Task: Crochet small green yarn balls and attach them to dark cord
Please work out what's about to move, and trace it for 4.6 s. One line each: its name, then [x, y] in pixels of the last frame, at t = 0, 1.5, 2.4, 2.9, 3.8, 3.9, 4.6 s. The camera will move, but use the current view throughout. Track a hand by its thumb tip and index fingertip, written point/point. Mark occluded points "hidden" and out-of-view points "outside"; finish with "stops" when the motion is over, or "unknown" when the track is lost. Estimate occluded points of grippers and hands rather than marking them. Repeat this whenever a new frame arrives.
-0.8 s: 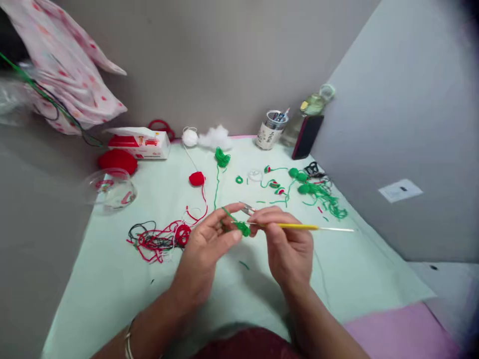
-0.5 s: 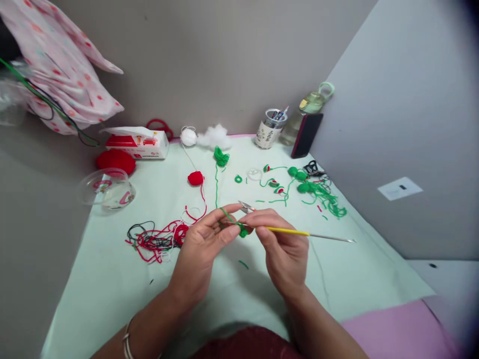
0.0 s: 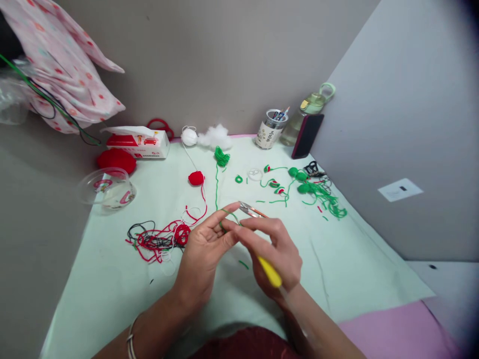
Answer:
yellow-handled crochet hook: [270, 272] [288, 221] [292, 222] [291, 219] [296, 215] [297, 216] [276, 287]
right hand: [246, 237]/[237, 229] [263, 219]/[251, 215] [266, 220]/[252, 217] [268, 217]/[255, 215] [277, 215]/[261, 217] [277, 217]/[260, 218] [247, 243]/[236, 235]

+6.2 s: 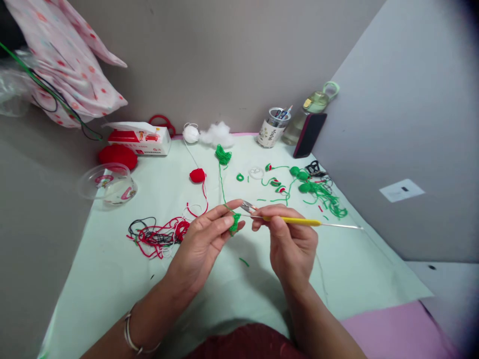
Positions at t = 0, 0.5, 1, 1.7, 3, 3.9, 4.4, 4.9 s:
yellow-handled crochet hook: [297, 220] [297, 215] [297, 217] [271, 260] [291, 213] [296, 212] [304, 222] [304, 223]
small green crochet piece: [234, 222] [242, 225] [235, 226] [241, 237] [243, 222] stops
left hand: [235, 215]/[240, 202] [239, 219]/[243, 203] [237, 218]/[242, 203] [243, 219]/[247, 206] [248, 226]/[243, 198] [244, 224]/[247, 204] stops
right hand: [274, 217]/[264, 214] [279, 213]/[267, 213] [275, 216]/[264, 215] [249, 231]/[241, 223] [269, 212]/[260, 210] [279, 213]/[264, 214] [279, 220]/[265, 218] [278, 221]/[264, 220]

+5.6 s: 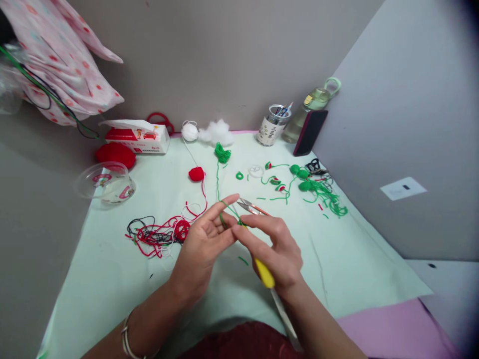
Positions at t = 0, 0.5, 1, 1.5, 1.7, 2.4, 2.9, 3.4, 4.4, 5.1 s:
yellow-handled crochet hook: [265, 274] [296, 226] [295, 218] [296, 218] [283, 252] [297, 209] [307, 218] [305, 217] [302, 221] [309, 223]
left hand: [242, 223]/[238, 197] [246, 224]/[246, 205] [236, 217]/[235, 197] [237, 218]/[235, 198] [246, 226]/[237, 196] [243, 224]/[243, 203] [243, 225]/[243, 203] [242, 225]/[243, 205] [238, 221]/[238, 202] [238, 221]/[238, 206]
right hand: [245, 238]/[234, 231] [264, 222]/[251, 219] [273, 215]/[260, 214] [271, 216]/[257, 216] [253, 227]/[242, 222] [280, 211]/[264, 214] [283, 217]/[267, 216] [280, 219]/[266, 219] [278, 217]/[265, 214] [278, 221]/[263, 217]

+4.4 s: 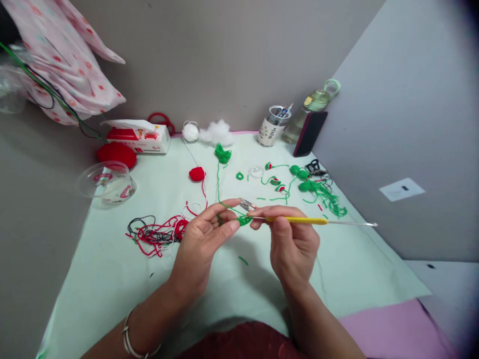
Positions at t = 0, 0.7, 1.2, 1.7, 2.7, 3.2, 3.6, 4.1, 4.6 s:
yellow-handled crochet hook: [302, 220] [309, 222] [290, 277] [300, 224] [296, 217] [298, 217] [297, 218] [293, 219] [296, 215]
left hand: [239, 220]/[239, 202] [239, 221]/[239, 206] [235, 218]/[229, 197] [239, 221]/[239, 200] [240, 219]/[241, 202] [239, 221]/[242, 203] [241, 220]/[243, 199] [237, 220]/[235, 196] [240, 221]/[237, 196]
right hand: [279, 216]/[266, 214] [279, 220]/[264, 217] [248, 239]/[239, 232] [275, 219]/[261, 219] [273, 216]/[263, 211] [279, 216]/[268, 217] [275, 218]/[263, 217] [273, 216]/[262, 217] [276, 214]/[265, 215]

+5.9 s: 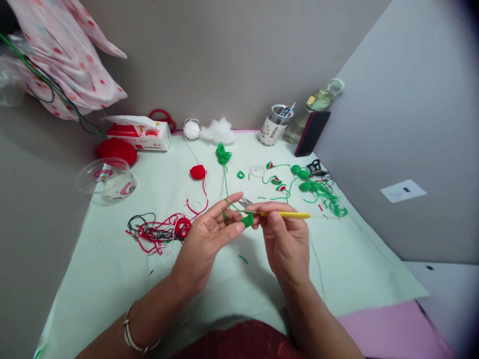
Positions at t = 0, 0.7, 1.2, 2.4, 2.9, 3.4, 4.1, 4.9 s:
yellow-handled crochet hook: [290, 214] [305, 219] [307, 241] [275, 258] [289, 247] [296, 241] [297, 208] [298, 208]
right hand: [270, 211]/[260, 209] [278, 218]/[264, 217] [269, 231]/[257, 228] [250, 230]/[241, 222] [260, 224]/[249, 217] [259, 221]/[250, 215] [281, 207]/[268, 212] [282, 209]/[267, 213]

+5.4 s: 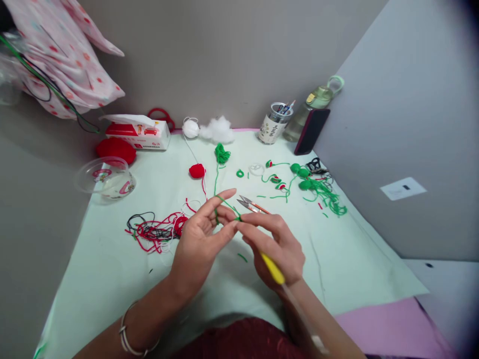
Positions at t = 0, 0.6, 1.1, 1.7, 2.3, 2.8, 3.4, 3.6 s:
yellow-handled crochet hook: [274, 271] [295, 226] [292, 220] [295, 215] [285, 224] [284, 228] [290, 222] [284, 228]
small green crochet piece: [239, 218] [245, 221] [243, 223] [241, 224] [249, 221] [246, 218] stops
left hand: [239, 219]/[235, 191] [244, 220]/[245, 200] [242, 220]/[244, 198] [241, 218]/[239, 195] [247, 220]/[244, 197] [244, 217]/[243, 196] [244, 217]/[242, 196] [245, 219]/[238, 193]
right hand: [247, 234]/[236, 227] [261, 221]/[249, 217] [268, 215]/[257, 214] [275, 212]/[261, 212] [253, 217]/[256, 211] [251, 217]/[253, 212] [261, 215]/[254, 210] [252, 217]/[244, 210]

